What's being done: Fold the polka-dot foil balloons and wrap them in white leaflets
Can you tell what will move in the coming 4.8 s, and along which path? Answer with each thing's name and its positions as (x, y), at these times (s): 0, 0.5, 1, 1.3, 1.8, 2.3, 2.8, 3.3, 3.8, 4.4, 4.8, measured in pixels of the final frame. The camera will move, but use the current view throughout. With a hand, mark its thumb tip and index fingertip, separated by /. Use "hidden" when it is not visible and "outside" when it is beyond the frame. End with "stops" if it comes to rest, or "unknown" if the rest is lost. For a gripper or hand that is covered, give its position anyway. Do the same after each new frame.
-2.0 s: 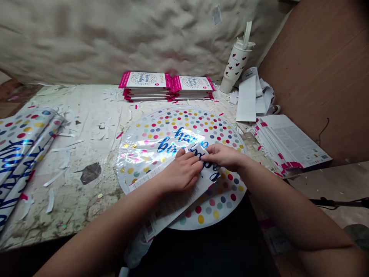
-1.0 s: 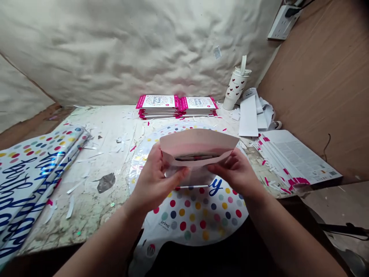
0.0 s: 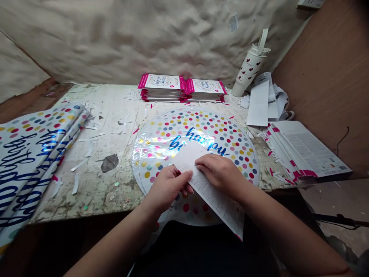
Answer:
white and pink leaflet sleeve: (210, 187) (189, 163) (198, 167) (186, 161) (184, 153) (186, 152) (188, 159) (184, 153) (214, 144) (175, 92) (182, 90)
left hand: (195, 172)/(193, 181) (174, 164)/(174, 169) (171, 176)/(165, 153) (175, 190)/(188, 178) (183, 181)/(190, 174) (177, 188)/(183, 191) (178, 172)/(181, 173) (178, 170)/(174, 161) (176, 148)/(188, 131) (167, 88)/(167, 82) (190, 100)/(186, 84)
right hand: (202, 166)/(197, 168) (259, 205)/(262, 209) (214, 166)/(205, 160) (208, 186)/(197, 178) (199, 174)/(198, 171) (198, 174)/(189, 167) (191, 187)/(188, 175) (230, 201)/(236, 202) (227, 147)/(225, 135) (241, 164)/(238, 159) (229, 166)/(224, 164)

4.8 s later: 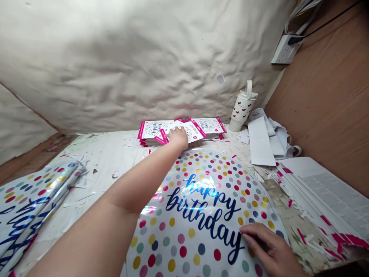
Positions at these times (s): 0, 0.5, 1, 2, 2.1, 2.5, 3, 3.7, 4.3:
white and pink leaflet sleeve: (182, 132) (159, 128) (164, 126) stops
polka-dot foil balloon: (202, 212) (202, 212) (202, 212) (202, 212) (202, 212) (205, 216) (209, 219) (206, 226) (201, 216)
left hand: (190, 142)/(185, 128) (162, 140)/(161, 128) (172, 143)/(171, 126) unknown
right hand: (247, 238)/(239, 232) (246, 233)/(240, 229) (251, 262)/(241, 240) unknown

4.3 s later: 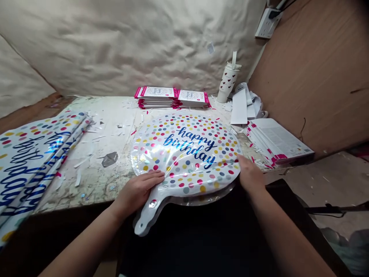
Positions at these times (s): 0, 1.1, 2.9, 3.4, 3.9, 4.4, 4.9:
polka-dot foil balloon: (187, 152) (189, 140) (168, 142) (168, 136) (197, 95) (190, 152) (187, 162)
polka-dot foil balloon: hidden (187, 154) (187, 154) (187, 154) (185, 153) (186, 153) (183, 133)
left hand: (154, 184)/(166, 180) (149, 138)/(148, 139) (180, 178)/(180, 177) (140, 145)/(142, 148) (157, 160)/(154, 146) (166, 136)/(171, 131) (165, 126)/(165, 128)
right hand: (238, 170)/(231, 157) (221, 134)/(225, 139) (144, 164)/(142, 153) (155, 153)/(154, 148) (212, 96)/(208, 90) (202, 162)/(190, 153) (202, 177)/(188, 162)

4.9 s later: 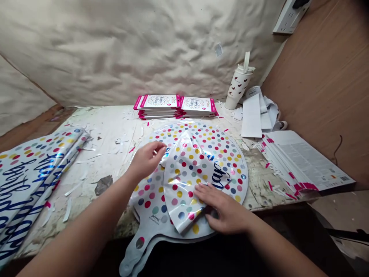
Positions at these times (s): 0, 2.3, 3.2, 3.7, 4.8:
polka-dot foil balloon: (192, 181) (204, 160) (185, 179) (184, 195) (183, 180)
right hand: (209, 213)/(193, 193) (211, 184)/(198, 170) (210, 201)/(198, 191) (220, 205)/(215, 206) (211, 187)/(203, 180)

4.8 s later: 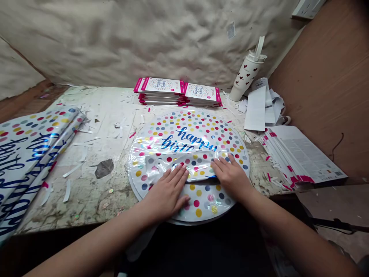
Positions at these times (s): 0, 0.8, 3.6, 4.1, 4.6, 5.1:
polka-dot foil balloon: (186, 167) (206, 191) (201, 203) (205, 168) (239, 140) (236, 157)
white and pink leaflet sleeve: (310, 152) (310, 152) (310, 152) (310, 152) (206, 176) (194, 190)
left hand: (189, 195)/(190, 171) (192, 193)/(201, 189) (181, 189)/(176, 195) (199, 179)/(196, 177) (208, 208)/(217, 190) (214, 169)/(213, 167)
right hand: (214, 174)/(206, 167) (219, 192)/(210, 188) (234, 167)/(192, 171) (218, 170)/(211, 162) (245, 145)/(241, 141) (240, 159)/(238, 155)

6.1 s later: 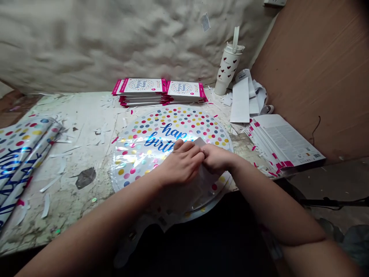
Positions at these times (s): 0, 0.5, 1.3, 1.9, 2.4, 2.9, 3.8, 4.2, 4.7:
white and pink leaflet sleeve: (180, 183) (192, 156) (183, 194) (186, 200) (184, 184) (168, 170) (169, 169) (166, 161) (169, 163)
left hand: (196, 165)/(196, 163) (180, 175)/(170, 143) (175, 182)/(173, 199) (179, 186)/(176, 201) (165, 179)/(167, 198) unknown
right hand: (201, 161)/(201, 162) (197, 170)/(194, 157) (176, 175)/(171, 174) (183, 177)/(176, 177) (209, 171)/(207, 175) (196, 175)/(183, 165) (194, 196)/(187, 192) (187, 178)/(186, 174) (185, 188)/(184, 189)

